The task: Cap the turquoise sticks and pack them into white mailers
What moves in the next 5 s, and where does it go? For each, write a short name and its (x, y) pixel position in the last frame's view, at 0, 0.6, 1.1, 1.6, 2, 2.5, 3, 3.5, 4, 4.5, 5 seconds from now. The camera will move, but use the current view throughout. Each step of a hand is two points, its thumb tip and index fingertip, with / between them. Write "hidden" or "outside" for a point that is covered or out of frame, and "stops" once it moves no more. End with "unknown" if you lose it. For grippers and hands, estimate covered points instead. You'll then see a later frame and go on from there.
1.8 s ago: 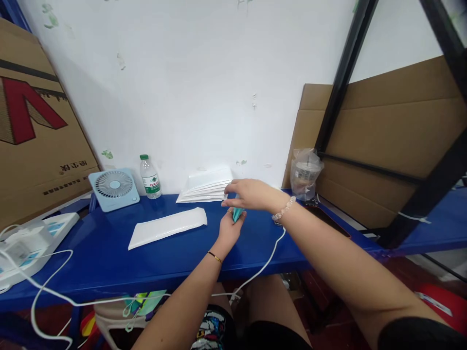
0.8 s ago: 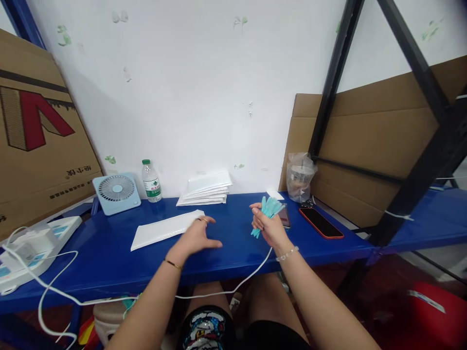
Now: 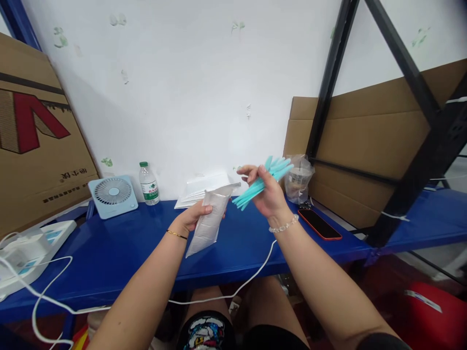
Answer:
white bubble mailer: (209, 220) (219, 231) (222, 221) (215, 232) (220, 198) (202, 183) (200, 183) (191, 180) (199, 210) (210, 201) (210, 205)
bunch of turquoise sticks: (261, 183) (230, 177) hidden hidden hidden hidden hidden hidden hidden (232, 221) (231, 222)
left hand: (212, 210)/(225, 204) (217, 207)/(235, 203) (216, 205)/(234, 205) (229, 223)/(240, 228) (202, 197)/(217, 200) (182, 192)/(185, 191) (181, 192)/(179, 189) (165, 190)/(171, 191) (174, 193)/(173, 193) (199, 182)/(191, 177) (194, 181)/(189, 178)
right hand: (259, 166)/(246, 182) (214, 186)/(213, 183) (229, 179)/(229, 183) (241, 200)/(236, 195) (242, 183)/(240, 183) (221, 178)/(225, 175) (219, 180)/(220, 180) (210, 177)/(210, 176) (229, 222)/(221, 228) (223, 236)/(227, 208) (225, 236)/(226, 212)

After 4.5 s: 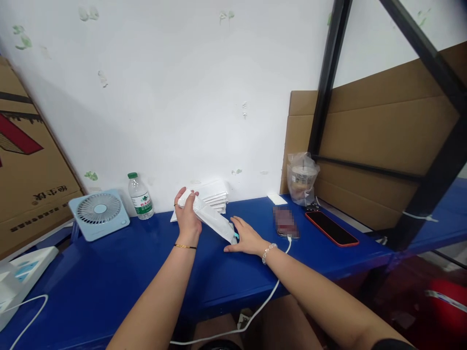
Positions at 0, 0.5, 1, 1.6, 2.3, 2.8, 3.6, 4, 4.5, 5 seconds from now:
white bubble mailer: (209, 216) (209, 218) (204, 215) (201, 222) (164, 200) (180, 213) (204, 216) (205, 216) (169, 245) (161, 245)
bunch of turquoise sticks: (236, 235) (236, 237) (237, 235) (235, 233) (227, 238) (227, 240) (241, 239) stops
single turquoise stick: hidden hidden hidden hidden hidden hidden hidden hidden (236, 213) (234, 224)
left hand: (194, 195)/(185, 189) (189, 192)/(183, 189) (196, 201)/(197, 199) (197, 218)/(201, 214) (154, 196)/(158, 191) (166, 211)/(170, 204) (187, 218)/(191, 214) (188, 218)/(192, 212) (152, 238)/(102, 251) (234, 243)/(232, 232)
right hand: (227, 252)/(229, 219) (229, 252)/(228, 223) (229, 244)/(224, 226) (230, 237)/(227, 230) (235, 238)/(229, 230) (235, 244)/(229, 231) (243, 220)/(239, 215) (235, 226)/(234, 228) (252, 212)/(251, 216) (245, 220)/(246, 224)

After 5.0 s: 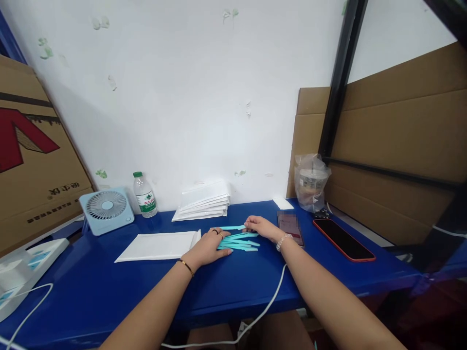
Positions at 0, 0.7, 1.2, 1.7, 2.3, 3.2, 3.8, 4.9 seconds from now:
left hand: (230, 247)/(229, 236) (222, 231)/(222, 230) (224, 236)/(222, 238) (232, 241)/(229, 243) (220, 234)/(219, 235) (224, 233)/(222, 236) (233, 246)/(233, 249) (226, 234)/(226, 236)
right hand: (244, 223)/(246, 228) (248, 226)/(250, 227) (249, 235)/(253, 233) (250, 241)/(252, 240) (247, 233)/(251, 233) (248, 233)/(251, 233) (254, 248)/(253, 244) (250, 230)/(251, 232)

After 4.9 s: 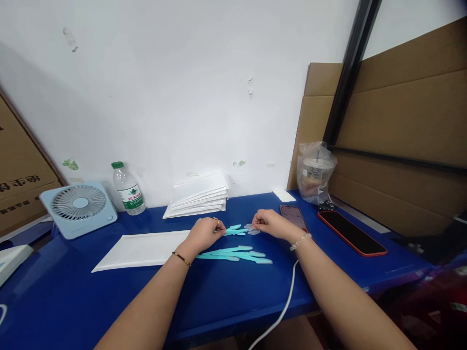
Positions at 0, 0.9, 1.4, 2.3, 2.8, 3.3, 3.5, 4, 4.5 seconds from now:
single turquoise stick: hidden hidden (218, 259) (218, 259) (218, 259) (232, 249) (231, 240) (224, 220) (225, 223)
small clear cap: hidden hidden hidden hidden (231, 261) (244, 249) (243, 239) (251, 210) (244, 217)
left hand: (226, 233)/(226, 235) (226, 235)/(226, 233) (228, 239)/(225, 242) (233, 248)/(230, 249) (219, 238)/(215, 238) (228, 250)/(225, 250) (229, 243)/(225, 244) (221, 218)/(219, 224) (220, 220)/(220, 227)
right hand: (254, 226)/(254, 229) (253, 245)/(254, 240) (253, 240)/(255, 240) (257, 253)/(256, 247) (255, 236)/(254, 233) (243, 248)/(244, 249) (244, 243)/(238, 234) (258, 208)/(251, 207) (249, 216)/(246, 216)

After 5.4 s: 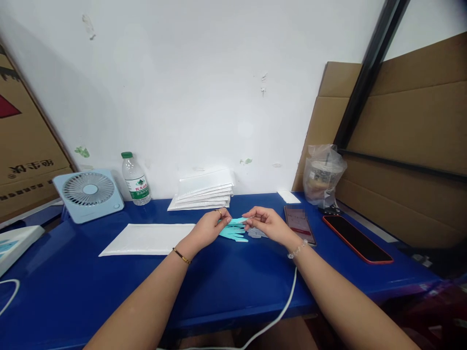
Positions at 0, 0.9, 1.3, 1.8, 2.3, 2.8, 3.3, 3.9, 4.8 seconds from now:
single turquoise stick: (234, 222) (237, 209) (230, 224) (234, 225) hidden hidden hidden hidden hidden
small clear cap: (244, 221) (252, 211) (246, 223) hidden hidden hidden hidden hidden hidden
left hand: (230, 218)/(230, 224) (226, 230)/(230, 220) (232, 245)/(237, 239) (234, 238)/(230, 237) (230, 231)/(227, 232) (234, 226)/(230, 228) (228, 235)/(227, 236) (230, 236)/(229, 238) (234, 242)/(230, 242)
right hand: (248, 221)/(244, 219) (254, 210)/(253, 210) (249, 221)/(246, 221) (255, 220)/(256, 222) (256, 218)/(254, 218) (247, 223)/(246, 222) (254, 228)/(254, 228) (253, 228)/(250, 230) (259, 235)/(259, 234)

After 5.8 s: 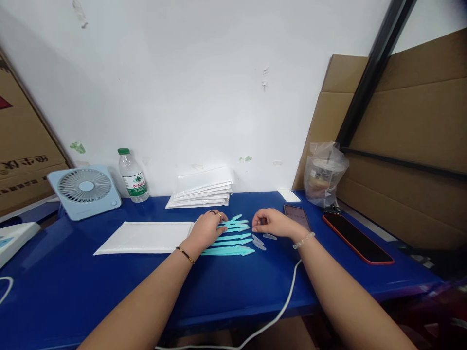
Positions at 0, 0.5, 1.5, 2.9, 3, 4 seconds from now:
left hand: (227, 228)/(227, 225) (228, 233)/(227, 237) (226, 229)/(223, 233) (227, 235)/(227, 240) (227, 233)/(229, 235) (229, 238)/(228, 241)
right hand: (253, 232)/(254, 230) (255, 233)/(255, 232) (251, 234)/(251, 233) (250, 236)/(250, 237) (251, 232)/(251, 235) (254, 237)/(253, 239)

